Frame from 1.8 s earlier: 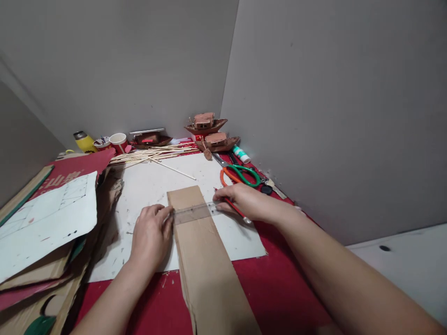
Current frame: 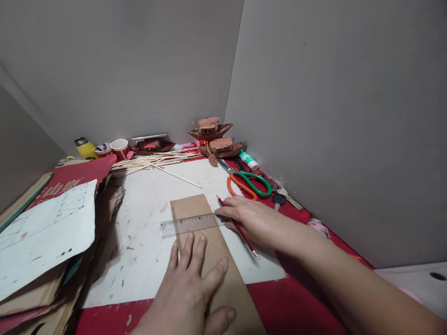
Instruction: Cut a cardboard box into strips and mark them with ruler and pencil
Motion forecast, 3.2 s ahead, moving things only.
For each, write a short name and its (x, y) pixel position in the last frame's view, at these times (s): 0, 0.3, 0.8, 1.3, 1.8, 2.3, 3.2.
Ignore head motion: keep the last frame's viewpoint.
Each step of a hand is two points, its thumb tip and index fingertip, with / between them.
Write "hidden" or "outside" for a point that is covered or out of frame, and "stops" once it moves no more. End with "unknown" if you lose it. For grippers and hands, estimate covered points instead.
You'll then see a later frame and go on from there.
left hand: (225, 318)/(227, 261) outside/(276, 320) outside/(253, 297) (224, 270)/(198, 228) (218, 261)/(196, 226) (219, 263)/(197, 226) unknown

